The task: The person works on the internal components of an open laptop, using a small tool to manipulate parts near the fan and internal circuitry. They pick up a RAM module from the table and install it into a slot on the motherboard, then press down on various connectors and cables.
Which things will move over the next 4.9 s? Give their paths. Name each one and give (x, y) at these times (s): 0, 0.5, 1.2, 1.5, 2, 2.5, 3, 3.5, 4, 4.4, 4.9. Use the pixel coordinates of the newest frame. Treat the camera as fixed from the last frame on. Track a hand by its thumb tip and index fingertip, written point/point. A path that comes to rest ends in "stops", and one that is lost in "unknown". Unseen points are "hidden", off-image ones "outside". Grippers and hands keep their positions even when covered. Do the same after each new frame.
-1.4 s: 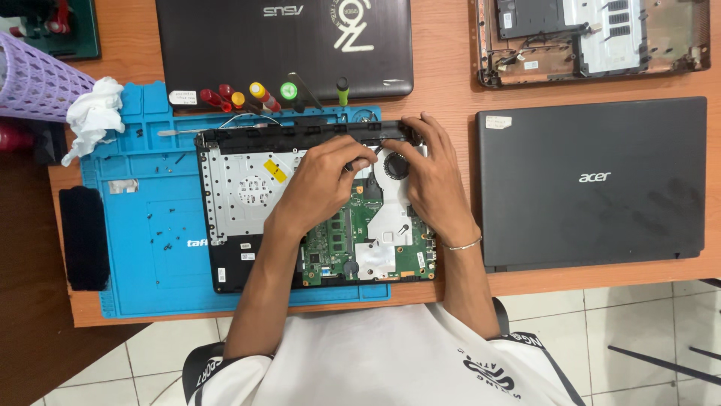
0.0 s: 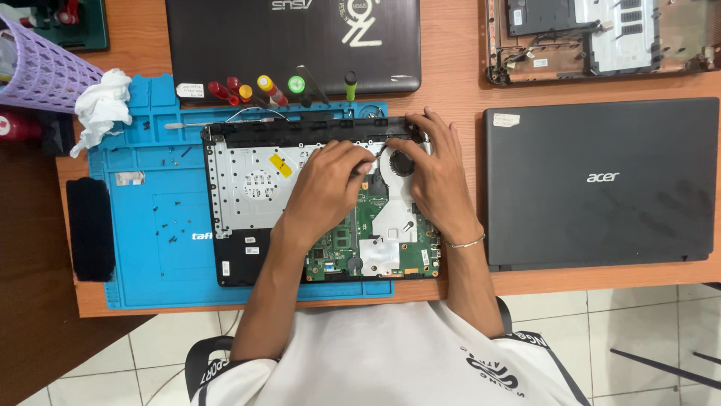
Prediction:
thin black laptop cable: (381, 151) (380, 155) (378, 167) (378, 168) (381, 169) (380, 170) (378, 170) (379, 170) stops
left hand: (364, 168)/(367, 163) (374, 178)/(376, 172) (371, 192)/(372, 186) (372, 198)/(375, 187) (366, 193)/(368, 183) (380, 200)/(382, 188) (377, 202)/(372, 190) (366, 199)/(362, 197) (372, 200)/(371, 188) stops
right hand: (423, 167)/(392, 143) (421, 169)/(390, 150) (407, 179)/(377, 165) (410, 180)/(380, 169) (413, 182)/(383, 175) (414, 192)/(381, 175) (413, 193)/(378, 179) (418, 196)/(383, 178) (421, 194)/(388, 178) (451, 178)/(429, 155) (447, 174)/(418, 142)

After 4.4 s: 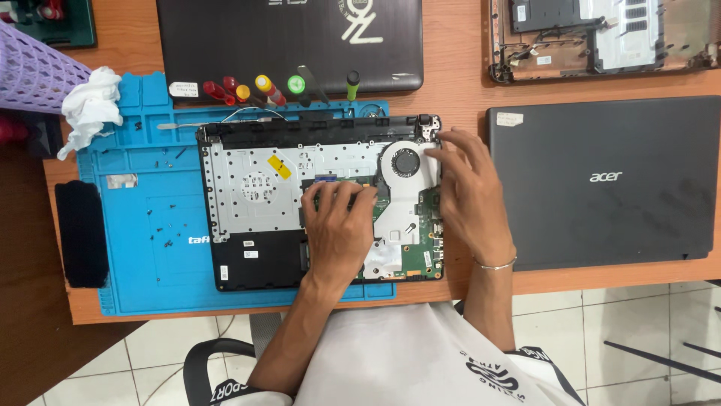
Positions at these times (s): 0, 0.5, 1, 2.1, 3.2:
right hand: (452, 177)/(429, 154) (448, 172)/(418, 140) (430, 184)/(411, 167) (387, 213)/(390, 203) (397, 215)/(388, 210)

